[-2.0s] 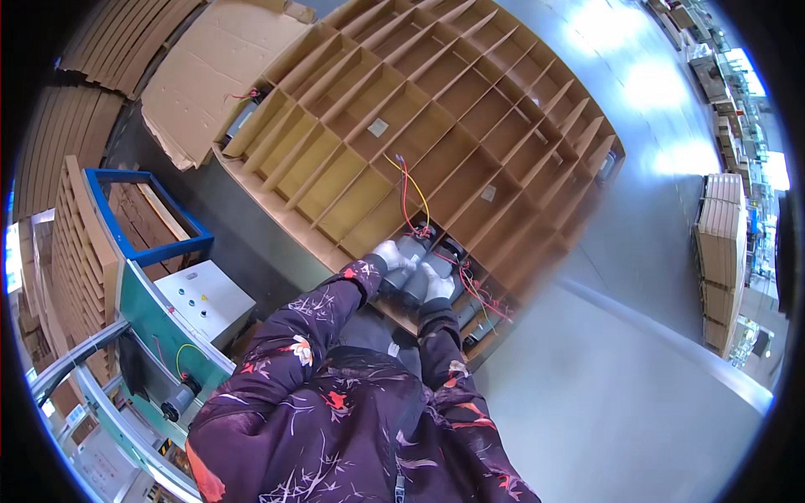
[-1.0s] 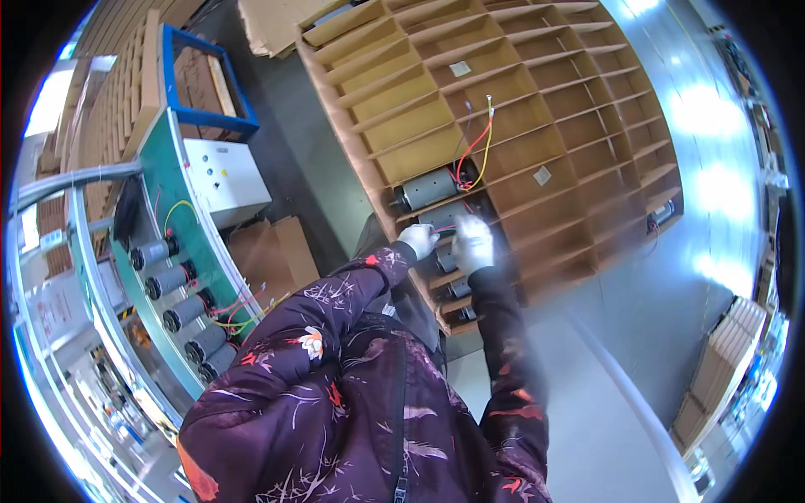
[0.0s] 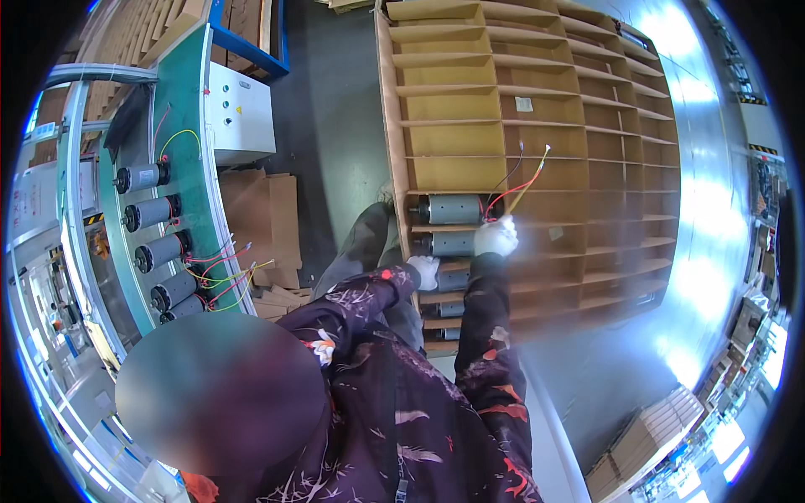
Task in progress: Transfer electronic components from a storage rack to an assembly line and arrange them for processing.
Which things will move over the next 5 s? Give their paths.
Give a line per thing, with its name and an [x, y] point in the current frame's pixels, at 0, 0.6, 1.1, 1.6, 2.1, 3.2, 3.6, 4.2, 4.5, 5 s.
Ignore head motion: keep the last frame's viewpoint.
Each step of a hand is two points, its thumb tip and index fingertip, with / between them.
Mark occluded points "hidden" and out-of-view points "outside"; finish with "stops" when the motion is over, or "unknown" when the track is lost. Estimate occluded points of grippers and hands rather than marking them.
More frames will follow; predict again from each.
gray cylindrical motor with wires: hidden hidden hidden [234, 397] [234, 397] [284, 360] [282, 251] [436, 152] [454, 154] [449, 142]
gray cylindrical motor with wires: hidden hidden hidden [204, 370] [204, 370] [376, 305] [468, 260] [457, 180] [459, 186] [458, 176]
left hand: [434, 281]/[435, 262] [445, 260]/[445, 228] [355, 278]/[353, 265] [273, 367]/[265, 371] [259, 349]/[263, 348] [279, 361]/[285, 356] [288, 257]/[289, 243] [438, 165]/[432, 143] [452, 171]/[450, 147] [438, 171]/[441, 145]
right hand: [494, 224]/[503, 219] [450, 249]/[455, 230] [459, 241]/[469, 232] [443, 212]/[452, 203] [205, 347]/[225, 357] [397, 297]/[385, 276] [496, 252]/[487, 235] [467, 171]/[465, 176] [461, 175]/[463, 201] [479, 178]/[500, 191]

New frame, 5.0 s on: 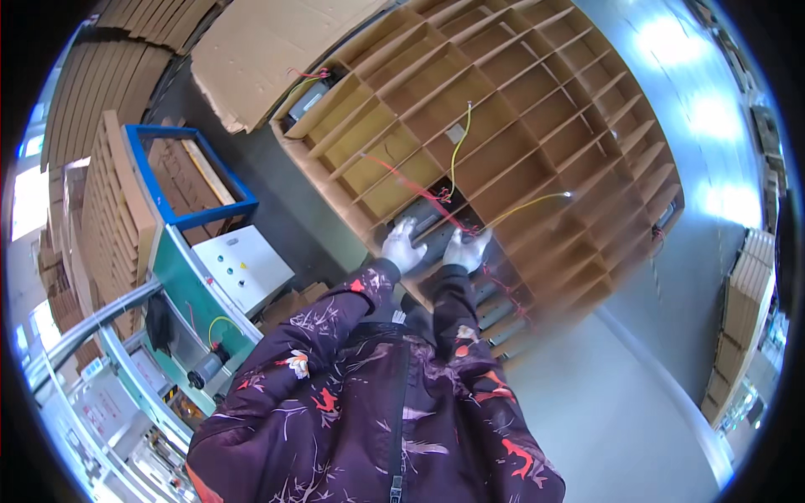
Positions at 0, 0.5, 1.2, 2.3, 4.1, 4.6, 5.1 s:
gray cylindrical motor with wires: [441, 241] [422, 250] stops
gray cylindrical motor with wires: [389, 489] [389, 489] [389, 489] [389, 489] [389, 489] [394, 480] [390, 452]
gray cylindrical motor with wires: [357, 476] [357, 476] [357, 476] [357, 476] [357, 476] [368, 460] [367, 400]
left hand: [425, 246]/[414, 220] [438, 292]/[431, 267] [449, 288]/[443, 264] [434, 261]/[426, 234] [385, 450]/[386, 447] [397, 478]/[389, 470] [384, 469]/[383, 460]
right hand: [460, 228]/[485, 226] [447, 266]/[451, 244] [453, 262]/[457, 254] [441, 238]/[437, 225] [350, 486]/[360, 473] [353, 460]/[361, 458] [359, 391]/[357, 384]

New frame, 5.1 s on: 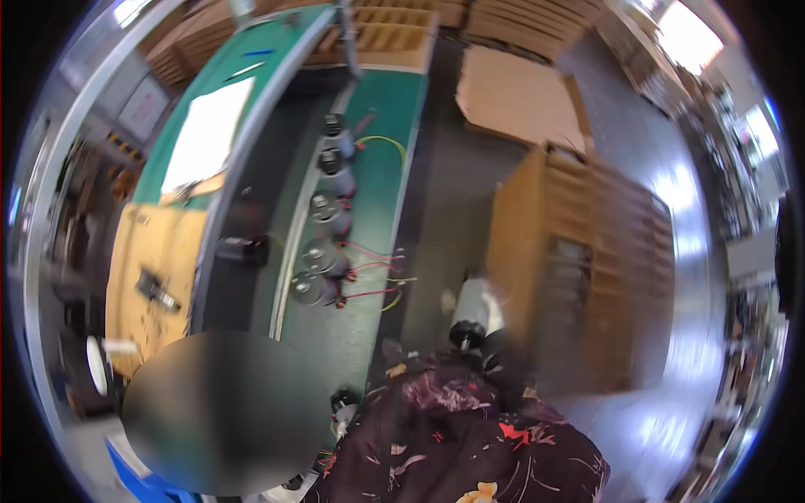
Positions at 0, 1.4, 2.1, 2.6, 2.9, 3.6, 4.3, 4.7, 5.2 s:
gray cylindrical motor with wires: [345, 410] [564, 217] stops
gray cylindrical motor with wires: [472, 312] [575, 234] [577, 239] [568, 234] stops
left hand: [301, 424]/[308, 415] [571, 223]/[561, 219] [566, 226]/[562, 216] [554, 243]/[558, 229] [549, 259]/[549, 247] [553, 263]/[551, 257] [555, 259]/[551, 255] [561, 239]/[561, 230] [533, 221]/[533, 213]
right hand: [483, 296]/[470, 294] [577, 236]/[572, 242] [573, 241]/[580, 257] [558, 250]/[567, 244] [562, 250]/[564, 243] [553, 260]/[553, 255] [577, 231]/[578, 228] [566, 239]/[566, 230] [561, 241]/[564, 241]

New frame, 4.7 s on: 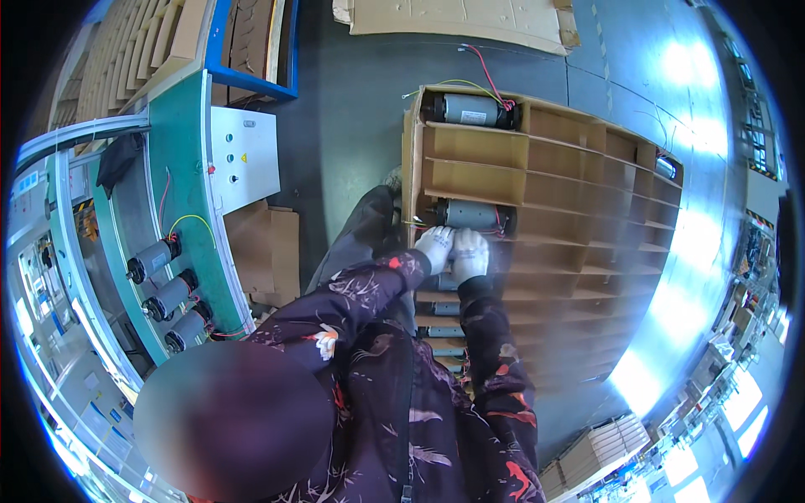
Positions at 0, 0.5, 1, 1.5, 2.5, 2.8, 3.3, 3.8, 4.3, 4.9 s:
gray cylindrical motor with wires: hidden hidden [150, 323] [150, 323] hidden hidden [193, 346] [232, 375] [218, 398] [219, 410]
left hand: [448, 254]/[454, 233] [385, 254]/[390, 235] [300, 328]/[298, 325] [256, 358]/[250, 361] [329, 371]/[340, 370] [319, 377]/[327, 376] [242, 392]/[243, 390] [224, 369]/[228, 374] [222, 394]/[211, 395] [260, 382]/[263, 381]
right hand: [459, 252]/[461, 236] [459, 242]/[470, 233] [449, 219]/[457, 213] [176, 327]/[172, 320] [177, 285]/[176, 277] [183, 307]/[181, 299] [198, 354]/[198, 347] [249, 408]/[250, 403] [242, 406]/[243, 400] [229, 427]/[228, 421]

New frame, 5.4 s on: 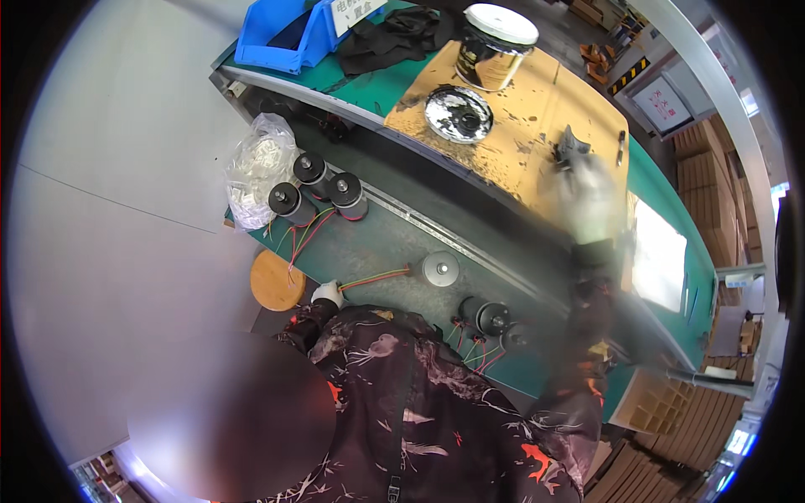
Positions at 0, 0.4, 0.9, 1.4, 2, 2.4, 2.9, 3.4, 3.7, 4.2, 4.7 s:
black-handled brush: [565, 172] [517, 109] [509, 220] [466, 276] [463, 282] [460, 280] [510, 116] [511, 251] [475, 284] [470, 288] [483, 292]
left hand: [344, 285]/[342, 283] [343, 296]/[341, 294] [342, 295]/[332, 297] [339, 299]/[330, 300] [339, 300]/[330, 300] [340, 298]/[330, 299] [344, 297]/[336, 298] [343, 292]/[336, 294] [338, 292]/[332, 294] [338, 298]/[333, 298] [386, 292]/[379, 261]
right hand: [580, 175]/[584, 161] [516, 103]/[524, 109] [514, 210]/[519, 207] [462, 274]/[469, 275] [457, 279]/[463, 278] [470, 277]/[477, 276] [512, 108]/[521, 115] [515, 242]/[520, 241] [476, 279]/[480, 282] [471, 282]/[475, 285] [487, 289]/[492, 290]

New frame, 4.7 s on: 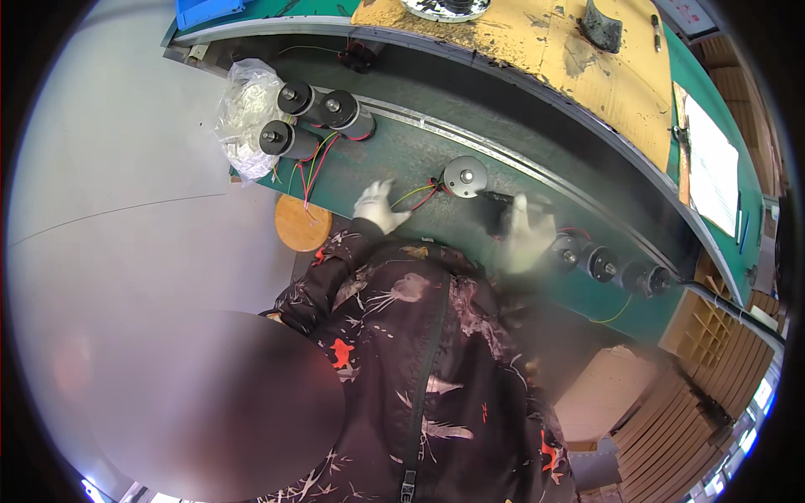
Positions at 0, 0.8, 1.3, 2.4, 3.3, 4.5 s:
gray cylindrical motor with wires: [464, 177] [340, 156] stops
black-handled brush: [513, 201] [535, 235] hidden outside [476, 146] outside
left hand: [407, 215]/[393, 182] [353, 164]/[320, 143] [469, 230]/[463, 190] [433, 205]/[407, 169] [361, 216]/[358, 215] [364, 224]/[360, 222]
right hand: [518, 197]/[523, 198] [551, 236]/[544, 228] [617, 284]/[601, 282] outside [476, 137]/[485, 142] outside

